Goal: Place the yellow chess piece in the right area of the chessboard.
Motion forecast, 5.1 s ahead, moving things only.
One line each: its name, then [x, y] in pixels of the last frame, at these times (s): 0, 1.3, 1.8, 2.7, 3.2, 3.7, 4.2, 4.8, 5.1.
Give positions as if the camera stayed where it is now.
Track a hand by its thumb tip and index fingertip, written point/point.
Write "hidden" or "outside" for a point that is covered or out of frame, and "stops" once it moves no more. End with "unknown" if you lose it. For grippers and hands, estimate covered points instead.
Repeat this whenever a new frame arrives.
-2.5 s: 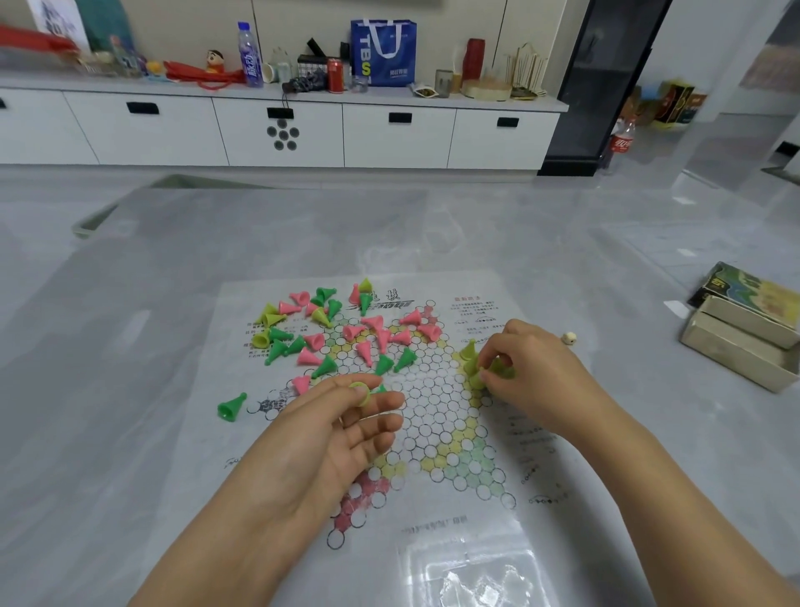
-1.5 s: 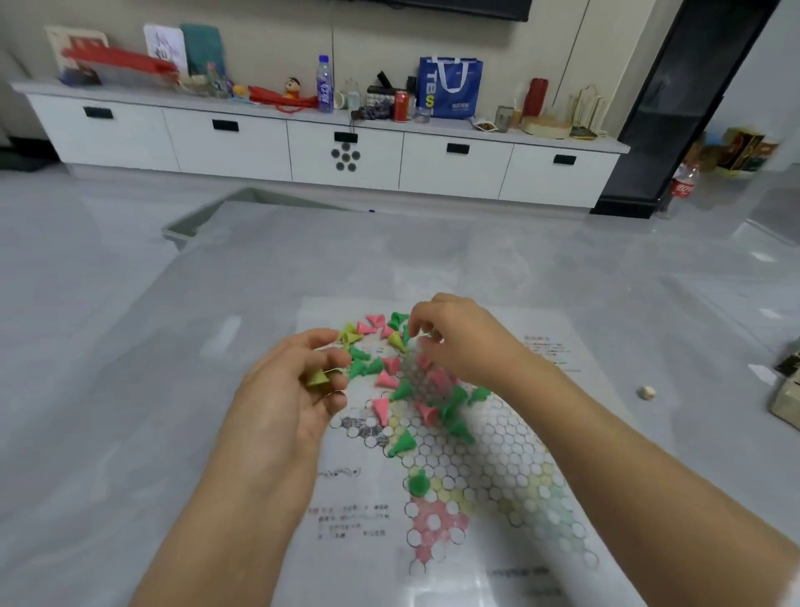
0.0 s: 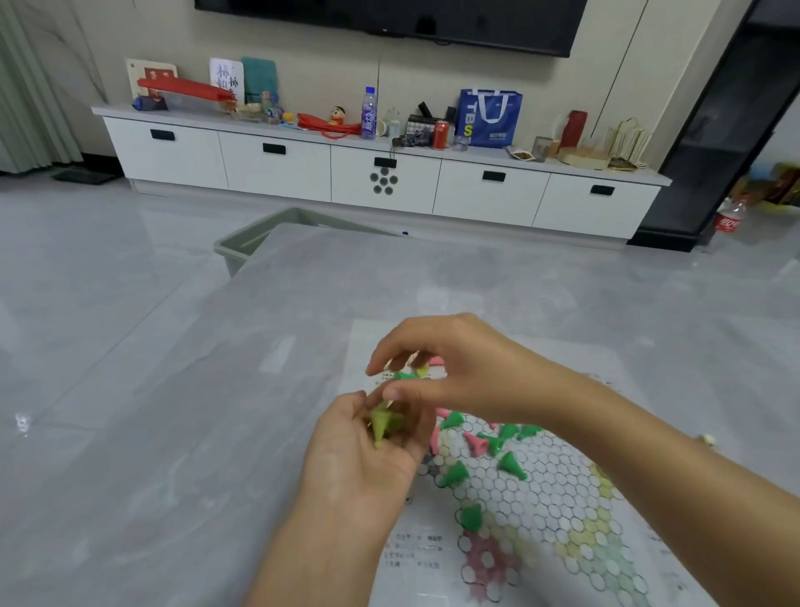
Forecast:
yellow cone chess piece: [395, 419] [549, 450] [682, 457] [653, 481] [658, 479] [693, 473] [693, 473] hidden hidden
yellow cone chess piece: hidden hidden [508, 462] [520, 457] [532, 461] [571, 493] [556, 485] [583, 423] [583, 427]
yellow cone chess piece: [380, 426] hidden [490, 507] [489, 502] [493, 501] [518, 489] [519, 479] [484, 453] [487, 456]
left hand: [381, 388]/[402, 375] [519, 424]/[542, 466] [505, 465]/[529, 460] [519, 454]/[528, 450] [524, 450]/[534, 452] [563, 482]/[542, 453] [551, 481]/[544, 446] [503, 441]/[519, 435] [511, 444]/[523, 442]
right hand: [381, 385]/[367, 372] [536, 453]/[539, 447] [670, 444]/[666, 446] [616, 478]/[615, 473] [629, 478]/[626, 469] [551, 458]/[540, 467] [534, 485]/[534, 486] [581, 403]/[576, 400] [585, 404]/[579, 403]

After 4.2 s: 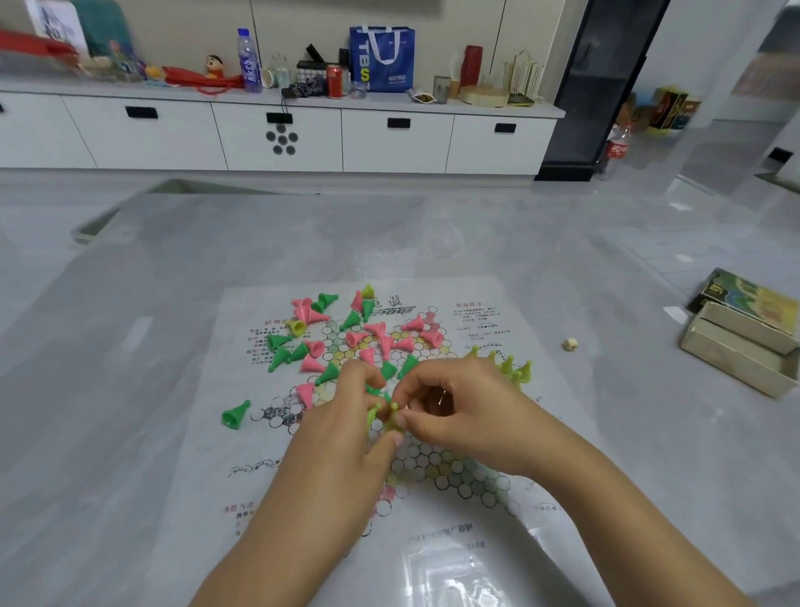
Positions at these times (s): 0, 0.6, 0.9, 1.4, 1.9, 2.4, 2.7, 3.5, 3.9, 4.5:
yellow cone chess piece: [392, 413] [449, 349] stops
yellow cone chess piece: [371, 415] [336, 397] [338, 400] [340, 401] [281, 388] [217, 373] [215, 368] [287, 416] [353, 455] hidden
yellow cone chess piece: [368, 293] [368, 293] [368, 293] [368, 293] [368, 293] hidden hidden [311, 380] hidden hidden
yellow cone chess piece: [296, 328] [296, 328] [296, 328] [296, 328] [296, 328] [296, 328] [301, 347] [313, 399] hidden hidden
left hand: [405, 410]/[386, 378] [355, 382]/[366, 373] [359, 384]/[370, 378] [362, 384]/[374, 382] [298, 362]/[329, 349] [203, 344]/[214, 308] [199, 343]/[209, 306] [300, 360]/[313, 356] [381, 376]/[407, 383] [373, 387]/[408, 395]
right hand: [390, 418]/[389, 418] [454, 331]/[452, 329] [459, 331]/[456, 332] [454, 336]/[456, 325] [390, 288]/[367, 272] [311, 286]/[301, 274] [297, 310]/[296, 308] [323, 298]/[327, 302] [418, 319]/[417, 321] [453, 338]/[448, 334]

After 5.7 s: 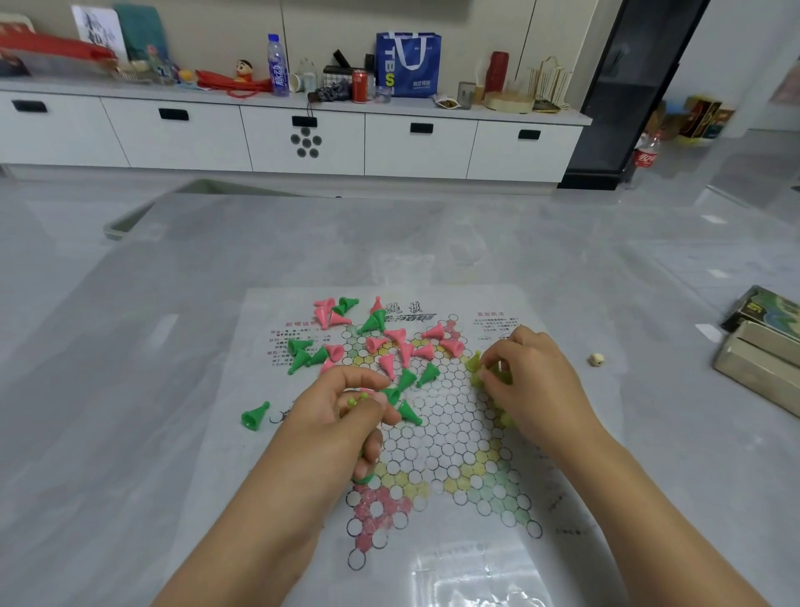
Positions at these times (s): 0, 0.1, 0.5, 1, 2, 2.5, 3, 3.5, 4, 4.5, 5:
yellow cone chess piece: hidden hidden [369, 445] [379, 431] [370, 449] [366, 459] [368, 448] [369, 438] [371, 428] [375, 428] [379, 428]
yellow cone chess piece: [358, 400] [357, 400] [382, 410] [414, 422] [495, 384] [488, 390] hidden hidden hidden hidden hidden
yellow cone chess piece: hidden hidden hidden hidden [387, 404] [388, 414] [431, 450] [449, 399] [488, 397] [491, 408] [489, 410]
left hand: [379, 393]/[391, 377] [379, 393]/[392, 377] [375, 418]/[399, 386] [418, 416]/[415, 388] [397, 403]/[412, 391] [384, 391]/[412, 378] [470, 452]/[408, 319] [449, 433]/[416, 335] [391, 413]/[417, 379] [376, 400]/[391, 360] [391, 428]/[406, 363]
right hand: [481, 362]/[481, 357] [479, 363]/[479, 357] [470, 350]/[462, 351] [406, 402]/[392, 397] [492, 370]/[480, 372] [492, 365]/[487, 359] [424, 427]/[415, 433] [457, 390]/[454, 395] [490, 379]/[487, 378] [494, 392]/[487, 389] [487, 396]/[484, 392]

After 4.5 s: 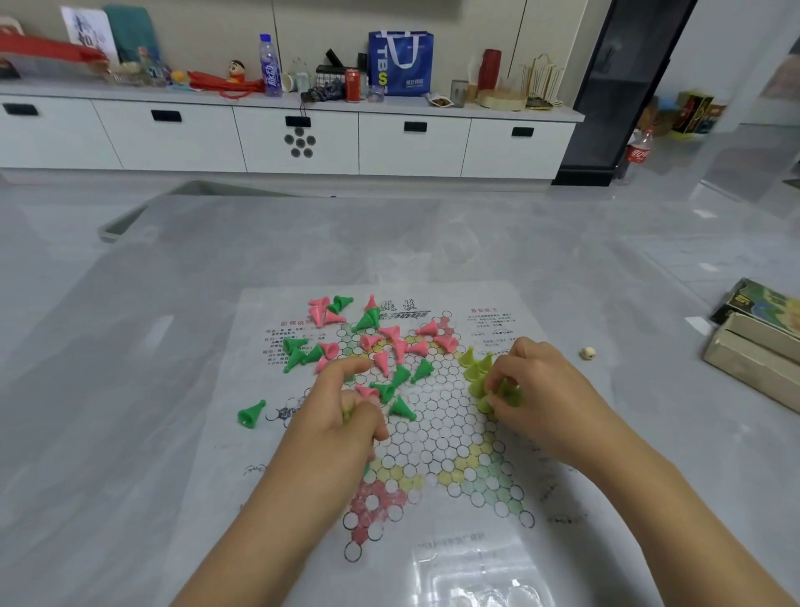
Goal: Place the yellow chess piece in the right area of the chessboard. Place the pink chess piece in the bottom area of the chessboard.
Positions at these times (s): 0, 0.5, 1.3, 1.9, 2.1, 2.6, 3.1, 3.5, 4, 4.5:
yellow cone chess piece: [368, 423] [373, 423] [420, 448] [489, 409] [490, 415] [489, 415] [492, 424] stops
green cone chess piece: [251, 414] [251, 414] [251, 414] hidden hidden hidden hidden hidden [235, 439] [196, 444]
green cone chess piece: hidden hidden hidden [339, 428] [339, 428] hidden hidden hidden [267, 425] [230, 434]
green cone chess piece: hidden hidden hidden [355, 462] [355, 462] [355, 462] [332, 451] [312, 442] [285, 429] [231, 460]
pink cone chess piece: [320, 396] [320, 396] [320, 396] [320, 396] [320, 396] hidden hidden hidden [256, 407] [215, 407]
left hand: [370, 396]/[384, 356] [385, 423]/[398, 358] [445, 447]/[441, 355] [287, 399]/[268, 355] [290, 389]/[275, 349] [350, 397]/[352, 392] [358, 418]/[361, 390] [317, 374]/[320, 427] [256, 393]/[300, 382] [240, 413]/[255, 416]
right hand: [487, 387]/[480, 383] [481, 391]/[477, 387] [421, 448]/[413, 441] [486, 401]/[488, 403] [483, 407]/[483, 402] [479, 407]/[479, 403] [516, 358]/[509, 373] [513, 357]/[504, 378] [398, 395]/[388, 360] [377, 367]/[373, 342]

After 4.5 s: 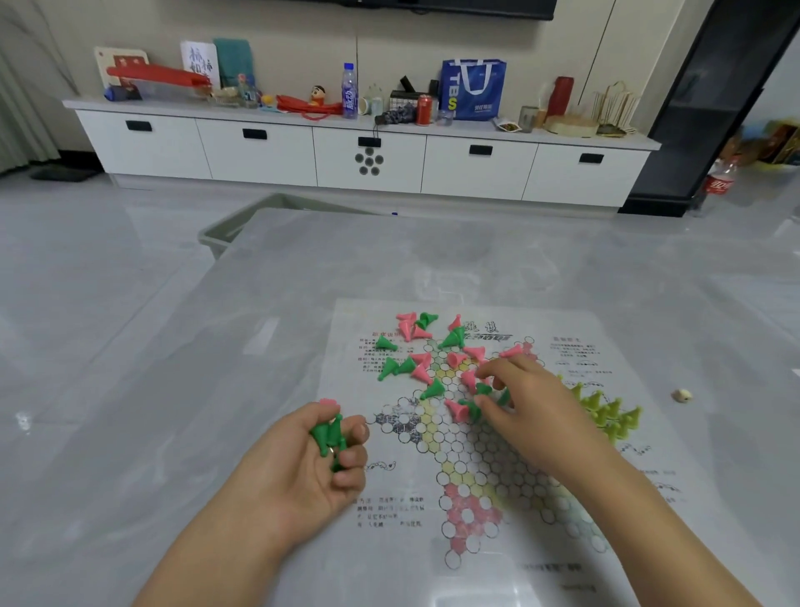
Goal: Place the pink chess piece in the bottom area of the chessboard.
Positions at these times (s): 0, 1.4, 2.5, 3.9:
green cone chess piece: [321, 437] [343, 397] [347, 407] [347, 407]
pink cone chess piece: [329, 405] [368, 429] [414, 444] [457, 554]
pink cone chess piece: [456, 411] [416, 398] hidden hidden
left hand: [354, 414]/[363, 418] [372, 413]/[363, 395] [409, 405]/[422, 421] [407, 387]/[422, 400]
right hand: [471, 386]/[465, 360] [411, 384]/[397, 341] [390, 355]/[374, 375] [453, 559]/[449, 558]

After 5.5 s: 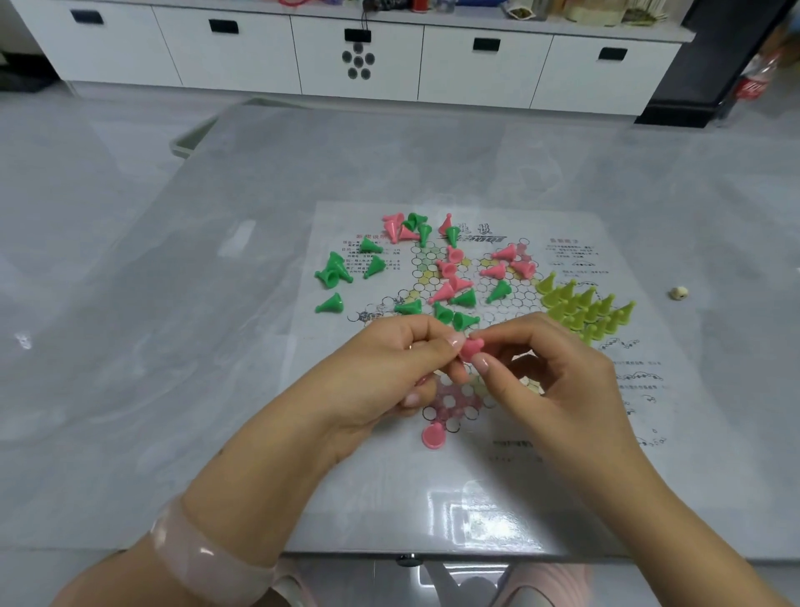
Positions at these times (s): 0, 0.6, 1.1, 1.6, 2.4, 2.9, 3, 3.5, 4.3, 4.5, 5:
pink cone chess piece: [471, 348] [453, 419] stops
bunch of pink cone pieces: hidden [367, 365] [363, 378] [332, 343] [329, 338] [328, 338] [328, 337] [327, 335] [324, 334] [329, 336] [360, 336]
cluster of pink cone pieces: [450, 275] [450, 275] [450, 275] [450, 275] [438, 272] [432, 274] [435, 272] [441, 270] [446, 261] [448, 220] [375, 317]
left hand: [459, 336]/[472, 355] [381, 349]/[401, 309] [416, 314]/[413, 325] [357, 247]/[363, 269] [361, 246]/[371, 269] [362, 245]/[372, 268] [361, 244]/[371, 267] [359, 243]/[369, 266] [356, 240]/[366, 265] [353, 247]/[359, 268] [390, 280]/[405, 277]
right hand: [469, 354]/[462, 341] [453, 424]/[443, 415] [452, 426]/[447, 419] [502, 298]/[483, 277] [430, 296]/[419, 272] [429, 281]/[422, 275] [430, 280]/[424, 273] [438, 278]/[429, 276] [434, 271]/[428, 270] [427, 236]/[425, 235] [356, 300]/[339, 302]

